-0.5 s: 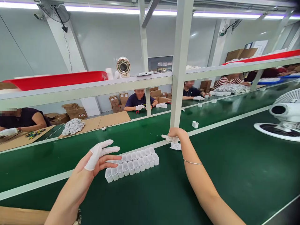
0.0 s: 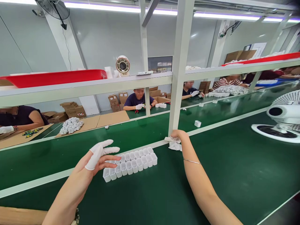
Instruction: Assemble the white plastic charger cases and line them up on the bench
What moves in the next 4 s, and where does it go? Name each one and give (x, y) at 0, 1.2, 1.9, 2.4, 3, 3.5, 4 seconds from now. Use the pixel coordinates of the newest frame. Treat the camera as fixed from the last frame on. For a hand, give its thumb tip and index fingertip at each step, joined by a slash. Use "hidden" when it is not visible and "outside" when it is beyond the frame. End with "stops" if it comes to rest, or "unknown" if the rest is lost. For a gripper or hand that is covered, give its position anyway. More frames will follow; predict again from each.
left hand: (103, 144)/(111, 140) (101, 144)/(109, 141) (101, 147)/(108, 142) (101, 148)/(109, 143) (103, 150)/(109, 144) stops

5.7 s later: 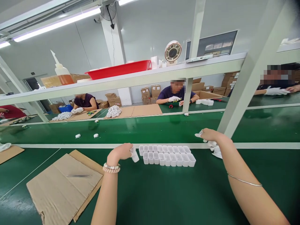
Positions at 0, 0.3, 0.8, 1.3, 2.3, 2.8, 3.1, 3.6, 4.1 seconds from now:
white plastic charger case: hidden (143, 142) (159, 143) (156, 146) (132, 143) (76, 144) (68, 146) (72, 145) (102, 142)
white charger cap with circuit board: (96, 136) (96, 136) (96, 136) (96, 136) (96, 136) (96, 136) (96, 136) (119, 137) (112, 133)
right hand: (200, 137)/(199, 135) (176, 132)/(172, 132) (161, 146)/(156, 143) (163, 149)/(153, 139) (176, 158)/(157, 137) (141, 141)/(139, 138) (126, 139)/(126, 136) (127, 138)/(127, 136) (128, 139)/(127, 130)

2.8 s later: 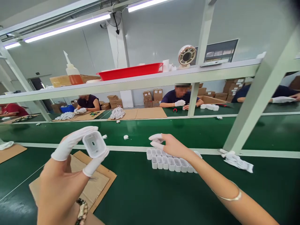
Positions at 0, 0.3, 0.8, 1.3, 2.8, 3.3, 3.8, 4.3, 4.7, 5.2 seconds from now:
white plastic charger case: (95, 144) (81, 146) (80, 145) (101, 142) (163, 142) (177, 146) (211, 130) (175, 134) (241, 140) (241, 140)
white plastic charger case: (149, 154) (149, 154) (149, 154) (149, 154) hidden hidden hidden (149, 154) (148, 154) (140, 139)
white charger cap with circuit board: (126, 137) (126, 137) (123, 139) (118, 134) (183, 141) (212, 140) hidden hidden hidden hidden
white charger cap with circuit board: (105, 137) (105, 137) (105, 137) (105, 137) (105, 137) (105, 137) (105, 137) (105, 137) (105, 137) (152, 139)
left hand: (102, 150)/(88, 129) (90, 152)/(80, 133) (92, 151)/(82, 134) (113, 149)/(115, 131) (147, 147)/(157, 134) (163, 152)/(169, 135) (158, 142)/(164, 130) (144, 156)/(148, 151) (146, 153)/(146, 151) (138, 144)/(140, 137)
right hand: (152, 143)/(149, 140) (131, 141)/(131, 138) (132, 140)/(132, 138) (137, 141)/(136, 132) (168, 154)/(170, 132) (177, 148)/(165, 122) (165, 140)/(160, 125) (167, 136)/(168, 134) (158, 139)/(158, 136) (154, 140)/(155, 139)

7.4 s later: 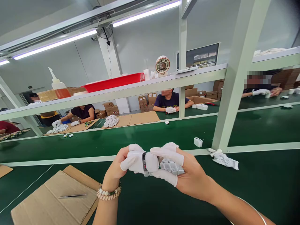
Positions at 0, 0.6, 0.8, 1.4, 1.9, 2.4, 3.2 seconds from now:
white plastic charger case: (137, 162) (138, 157) (138, 159) (137, 156) (136, 157) (149, 157) (154, 155)
left hand: (135, 157)/(144, 158) (138, 150)/(146, 153) (142, 149)/(146, 155) (144, 148)/(144, 152) (142, 146)/(145, 151) (138, 142)/(156, 150) (149, 143)/(149, 155)
right hand: (159, 171)/(152, 152) (156, 164)/(150, 151) (156, 163)/(152, 150) (155, 160)/(150, 147) (150, 164)/(143, 152) (150, 161)/(148, 145) (148, 157)/(145, 149)

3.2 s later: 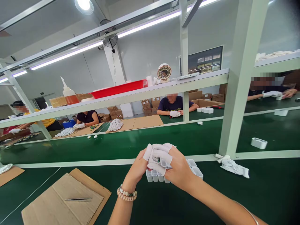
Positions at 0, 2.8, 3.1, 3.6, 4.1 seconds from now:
white plastic charger case: (156, 159) (229, 152) (229, 152) (229, 152) hidden
left hand: (152, 147)/(153, 159) (154, 208)/(157, 197) (180, 199)/(180, 197) (195, 221)/(198, 217) (191, 218)/(194, 215)
right hand: (151, 162)/(148, 153) (209, 149)/(211, 145) (204, 169)/(202, 174) (186, 201)/(184, 203) (181, 198)/(176, 196)

